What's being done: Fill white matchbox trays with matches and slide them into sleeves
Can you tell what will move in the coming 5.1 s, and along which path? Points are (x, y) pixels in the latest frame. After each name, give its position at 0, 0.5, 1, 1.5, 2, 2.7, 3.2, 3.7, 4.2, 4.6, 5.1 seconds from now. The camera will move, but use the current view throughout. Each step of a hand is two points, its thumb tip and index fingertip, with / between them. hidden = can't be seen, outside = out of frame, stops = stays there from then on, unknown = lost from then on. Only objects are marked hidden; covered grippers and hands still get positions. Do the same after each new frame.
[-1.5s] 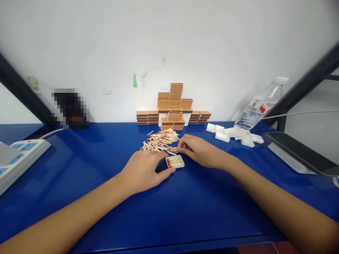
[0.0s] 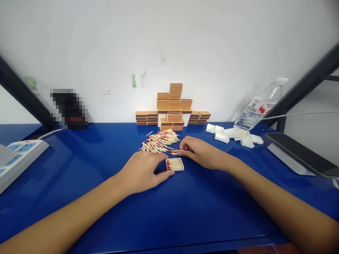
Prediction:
white matchbox tray filled with matches: (175, 164) (173, 163) (172, 161) (173, 161) (175, 164) (176, 166) (174, 164) (174, 164) (174, 166) (175, 166) (177, 171)
left hand: (172, 171)/(169, 162) (171, 169)/(167, 162) (169, 167)/(166, 159) (171, 167)/(167, 160) (172, 171)/(168, 163) (172, 172)/(168, 164) (172, 170)/(169, 161) (172, 170)/(168, 163) (173, 172)/(167, 165) (172, 172)/(168, 165) (174, 178)/(170, 169)
right hand: (177, 151)/(183, 153) (182, 147)/(187, 151) (177, 151)/(179, 154) (177, 157)/(179, 158) (177, 162)/(178, 165) (177, 160)/(178, 163) (180, 155)/(183, 160) (176, 163)/(178, 166) (176, 164)/(181, 167) (175, 165)/(183, 167) (183, 152)/(184, 153)

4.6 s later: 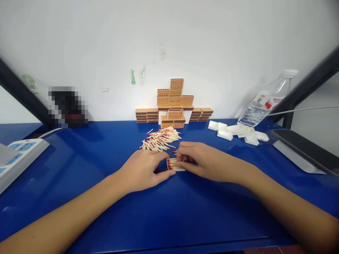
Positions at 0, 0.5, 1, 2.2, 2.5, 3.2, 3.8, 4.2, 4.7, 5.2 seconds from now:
small bunch of red-tipped matches: hidden (179, 152) (178, 154) (177, 159) (176, 157) hidden hidden hidden hidden hidden
right hand: (176, 163)/(184, 165) (184, 150)/(186, 151) (181, 150)/(185, 154) (178, 158)/(178, 161) (179, 156)/(179, 159) (178, 164)/(178, 168) (187, 152)/(187, 153) (186, 163)/(184, 164) (186, 153)/(188, 156) (176, 149)/(177, 151)

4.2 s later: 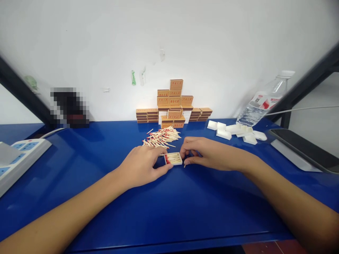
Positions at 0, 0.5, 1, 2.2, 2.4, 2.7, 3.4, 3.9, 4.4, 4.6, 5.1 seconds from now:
white matchbox tray filled with matches: (173, 159) (173, 159) (173, 159) (179, 171) (177, 169) (177, 168) (172, 159) stops
left hand: (170, 165)/(167, 158) (171, 165)/(167, 159) (171, 165)/(167, 157) (175, 177)/(172, 168) (174, 176)/(171, 166) (173, 174)/(170, 165) (170, 164)/(165, 158) (171, 168)/(168, 161) stops
right hand: (185, 162)/(184, 163) (186, 152)/(188, 155) (176, 148)/(177, 151) (181, 157)/(181, 158) (180, 156)/(181, 158) (179, 154)/(181, 158) (172, 150)/(175, 151) (181, 150)/(181, 151) (182, 153)/(185, 155) (183, 150)/(186, 154) (178, 160)/(178, 163)

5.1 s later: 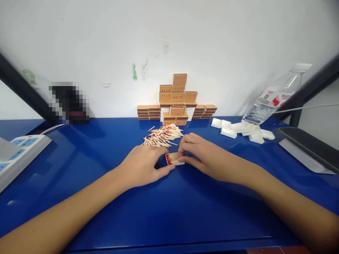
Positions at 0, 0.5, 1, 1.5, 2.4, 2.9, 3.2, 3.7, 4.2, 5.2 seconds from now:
white matchbox tray filled with matches: (175, 159) (174, 159) (178, 162) (177, 158) (165, 142) (163, 135) (164, 136) hidden hidden hidden
orange matchbox sleeve: (210, 107) (210, 107) (210, 107) (210, 107) (213, 104) (179, 127) (179, 128) (167, 136) (165, 133) (126, 116)
left hand: (172, 166)/(167, 159) (172, 165)/(167, 160) (176, 169)/(171, 161) (176, 167)/(171, 160) (163, 147)/(157, 142) (163, 142)/(159, 133) (164, 142)/(161, 131) (169, 150)/(166, 127) (164, 144)/(160, 128) (134, 121)/(128, 116)
right hand: (180, 158)/(180, 162) (180, 161)/(175, 165) (199, 128)/(199, 131) (224, 119)/(226, 122) (218, 103)/(220, 107) (186, 128)/(189, 130) (185, 130)/(188, 134) (176, 145)/(168, 128) (178, 151)/(172, 125) (186, 138)/(181, 136)

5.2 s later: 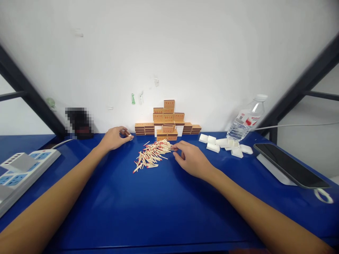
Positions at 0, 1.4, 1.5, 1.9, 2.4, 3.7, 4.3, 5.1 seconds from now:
orange matchbox sleeve: (127, 133) (150, 123) stops
white matchbox tray: (203, 138) (203, 139) (203, 139) (186, 147) (168, 172) (165, 168) stops
bunch of red-tipped matches: hidden hidden hidden hidden hidden (171, 150) (168, 156) (166, 166)
left hand: (134, 137)/(129, 133) (145, 146)/(142, 147) (146, 151)/(143, 152) (155, 161)/(150, 155) (167, 183)/(166, 166) (163, 174)/(162, 166) stops
right hand: (176, 153)/(172, 152) (192, 142)/(190, 140) (200, 140)/(201, 139) (188, 152)/(189, 153) (178, 161)/(173, 163) (172, 145)/(173, 148) (168, 156)/(172, 158) (172, 170)/(171, 167)

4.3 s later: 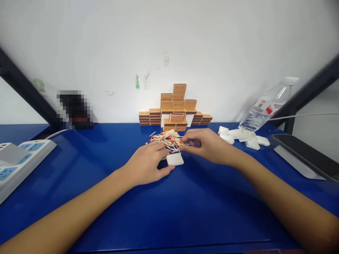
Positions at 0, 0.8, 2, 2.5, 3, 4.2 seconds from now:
bunch of red-tipped matches: (178, 147) (175, 158) (172, 159) stops
right hand: (179, 146)/(183, 149) (183, 162)/(181, 159) (176, 157)/(178, 162) (179, 159)/(182, 163) (177, 162)/(181, 164) (181, 166)/(182, 168)

